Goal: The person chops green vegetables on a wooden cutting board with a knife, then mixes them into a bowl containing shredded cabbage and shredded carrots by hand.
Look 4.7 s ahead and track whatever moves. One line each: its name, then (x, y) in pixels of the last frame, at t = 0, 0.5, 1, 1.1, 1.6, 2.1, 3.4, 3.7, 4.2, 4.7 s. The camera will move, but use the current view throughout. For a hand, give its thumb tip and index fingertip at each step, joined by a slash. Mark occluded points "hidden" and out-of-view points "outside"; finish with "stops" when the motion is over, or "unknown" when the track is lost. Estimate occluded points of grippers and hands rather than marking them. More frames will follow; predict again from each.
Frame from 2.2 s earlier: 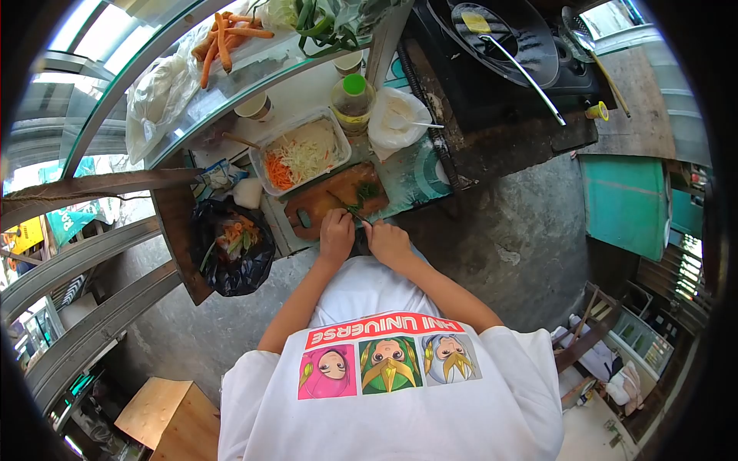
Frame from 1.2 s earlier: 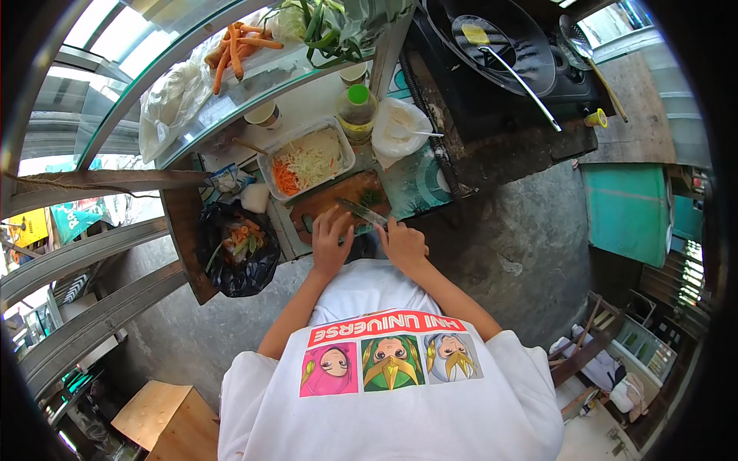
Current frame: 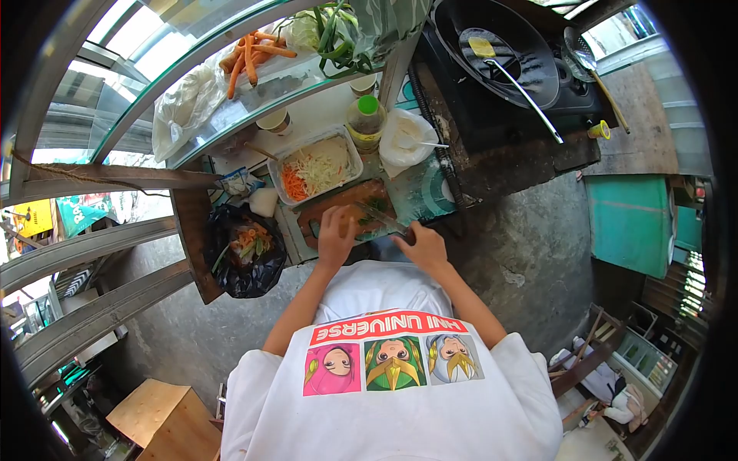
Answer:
kitchen knife with dark handle: (387, 220) (376, 187) (361, 190) (356, 185) (387, 171) (404, 184) (424, 191) (406, 183) (423, 183) (431, 193)
pile of chopped green onion: (371, 209) (373, 208) (363, 215) (352, 207) (335, 161) stops
left hand: (355, 222)/(349, 205) (362, 211)/(357, 211) (356, 207)/(356, 204) (350, 199)/(349, 195) (323, 165)/(320, 164) (359, 211)/(355, 200) (375, 220)/(377, 212) (368, 212)/(362, 196) (368, 222)/(374, 205) (359, 197)/(362, 189)
right hand: (399, 237)/(411, 233) (383, 206)/(387, 199) (365, 209)/(368, 204) (359, 202)/(361, 197) (380, 181)/(382, 181) (397, 201)/(395, 198) (409, 207)/(405, 208) (393, 202)/(390, 200) (407, 200)/(401, 199) (415, 210)/(410, 210)

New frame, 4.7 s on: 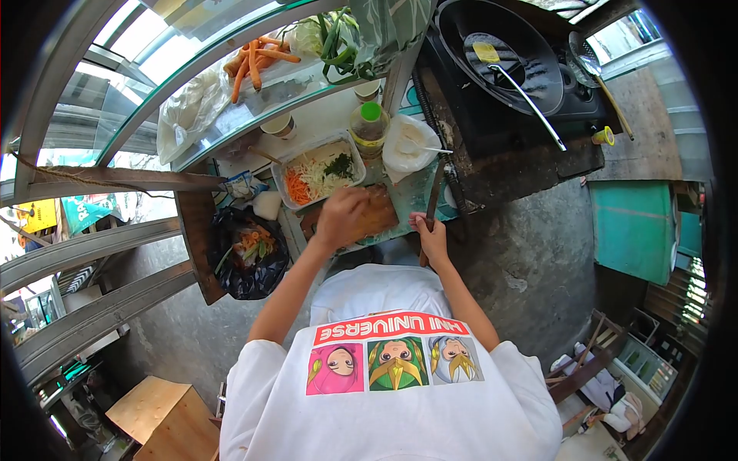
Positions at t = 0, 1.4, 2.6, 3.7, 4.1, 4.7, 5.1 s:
kitchen knife with dark handle: (434, 199) (413, 208) (409, 209) (409, 209) (413, 209) (388, 229) (389, 232)
long green onion leaf: hidden hidden hidden (321, 204) (326, 211) (359, 218) (363, 214)
left hand: (361, 203)/(365, 195) (360, 221)/(359, 215) (322, 162)/(322, 154) (298, 215)/(295, 207) (301, 233)/(299, 233) (330, 240)/(328, 238) (351, 233)/(356, 222)
right hand: (417, 216)/(412, 216) (406, 228)/(402, 227) (405, 230)/(401, 229) (405, 231)/(402, 230) (409, 232)/(405, 231) (404, 241)/(412, 243) (401, 244)/(410, 244)

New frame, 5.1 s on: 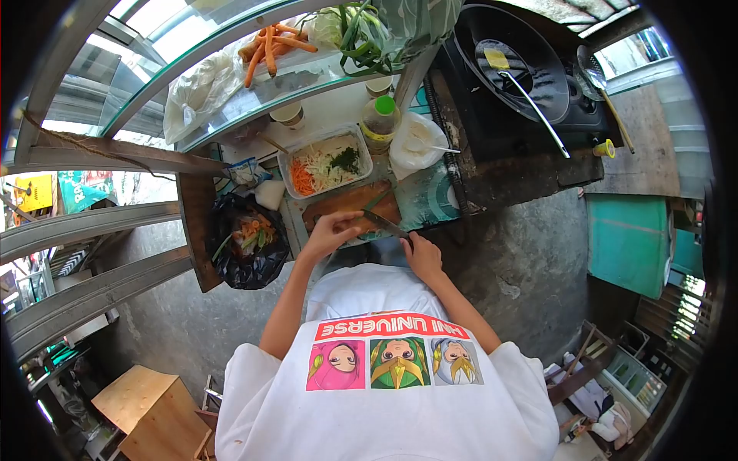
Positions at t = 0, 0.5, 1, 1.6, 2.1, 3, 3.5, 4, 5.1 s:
kitchen knife with dark handle: (392, 228) (396, 230) (403, 229) (386, 233) (388, 229) (393, 218) (396, 208) (361, 195) (404, 224)
long green onion leaf: (367, 209) hidden hidden (360, 223) (367, 228) (351, 209) (351, 212) (360, 214) (363, 208)
left hand: (355, 226)/(360, 216) (391, 192)/(395, 186) (390, 215)/(396, 202) (356, 246)/(357, 240) (358, 248)/(362, 243) (329, 200)/(325, 200) (331, 209)/(325, 207) (352, 225)/(352, 218) (354, 207)/(349, 202)
right hand: (403, 241)/(412, 242) (407, 241)/(412, 239) (413, 242)/(416, 249) (394, 242)/(406, 250) (397, 240)/(411, 243) (405, 231)/(413, 246) (407, 220)/(418, 228) (378, 210)/(379, 236) (410, 234)/(413, 249)

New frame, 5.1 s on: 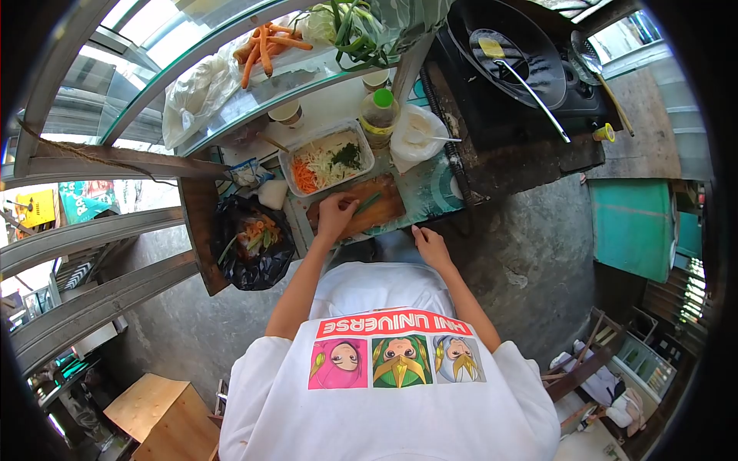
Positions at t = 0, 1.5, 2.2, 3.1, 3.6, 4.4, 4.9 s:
kitchen knife with dark handle: (408, 217) (410, 221) (402, 218) (393, 229) (388, 220) stops
long green onion leaf: (367, 203) (372, 200) (370, 203) (370, 201) (374, 197) (379, 197) (378, 191)
left hand: (357, 202)/(352, 197) (369, 208)/(363, 199) (357, 208)/(357, 205) (360, 211)/(359, 205) (358, 207)/(364, 201) (381, 199)/(379, 192) (382, 200)/(368, 194)

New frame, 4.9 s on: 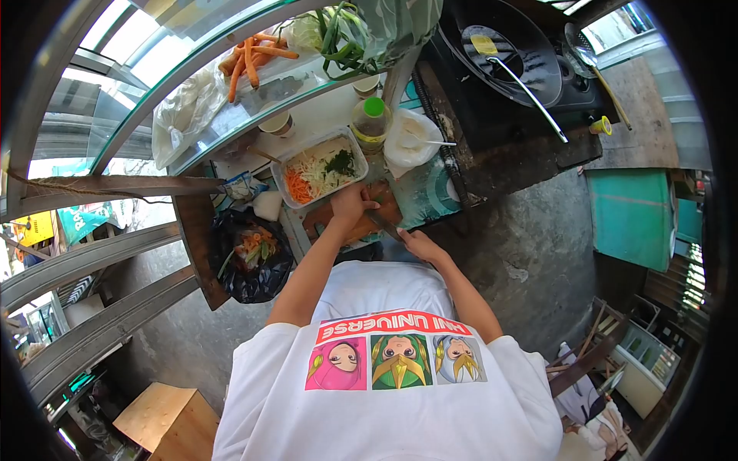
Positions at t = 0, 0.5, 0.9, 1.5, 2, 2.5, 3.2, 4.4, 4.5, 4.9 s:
kitchen knife with dark handle: (387, 227) (364, 238) (395, 247) (397, 217) (385, 224) (388, 224) (393, 230) (388, 227) (385, 225) (381, 223)
long green onion leaf: (374, 198) (372, 195) (371, 199) (361, 212) (362, 209) (365, 209) (377, 219) stops
left hand: (378, 207)/(363, 202) (378, 206)/(364, 201) (378, 209)/(366, 204) (365, 217)/(360, 216) (360, 221)/(363, 212) (365, 218)/(365, 213) (378, 226)/(379, 222) stops
right hand: (399, 229)/(404, 248) (374, 230)/(386, 246) (414, 246)/(435, 258) (412, 230)/(416, 240) (400, 238)/(409, 249) (405, 241)/(413, 254) (408, 247)/(415, 259) (401, 244)/(411, 259) (400, 241)/(410, 256) (399, 239)/(406, 253)

